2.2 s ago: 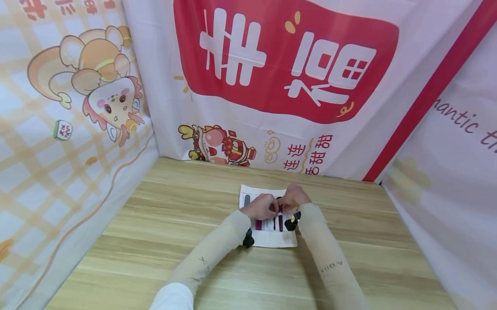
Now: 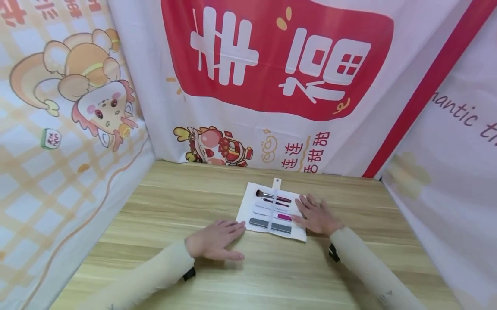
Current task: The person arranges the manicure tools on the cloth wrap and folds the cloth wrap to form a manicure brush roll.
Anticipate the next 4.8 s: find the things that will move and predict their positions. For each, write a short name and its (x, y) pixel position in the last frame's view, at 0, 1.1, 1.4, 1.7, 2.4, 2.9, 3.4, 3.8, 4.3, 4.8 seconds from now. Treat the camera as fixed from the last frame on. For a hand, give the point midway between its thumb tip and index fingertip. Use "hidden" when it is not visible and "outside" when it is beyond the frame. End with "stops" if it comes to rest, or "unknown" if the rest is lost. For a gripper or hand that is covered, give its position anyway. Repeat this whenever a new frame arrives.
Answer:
left hand: (241, 240) (245, 232) (245, 230) (245, 223) (245, 205) (257, 216) (256, 216) (257, 213) (255, 222) (249, 223)
right hand: (290, 208) (300, 231) (300, 232) (301, 226) (297, 209) (297, 206) (294, 218) (294, 217) (296, 227) (296, 225)

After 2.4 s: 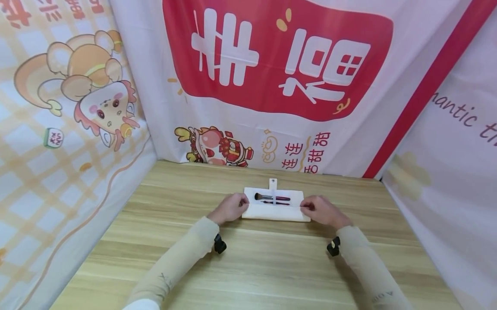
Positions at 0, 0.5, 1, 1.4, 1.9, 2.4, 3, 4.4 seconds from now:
white cloth wrap: (274, 207) (275, 207) (274, 207) (274, 205) (274, 214) (275, 219) (278, 216) (280, 216)
left hand: (245, 205) (257, 215) (256, 215) (257, 213) (255, 222) (249, 222) (253, 208) (261, 213)
right hand: (296, 209) (297, 205) (294, 218) (293, 216) (295, 227) (295, 224) (294, 211) (270, 198)

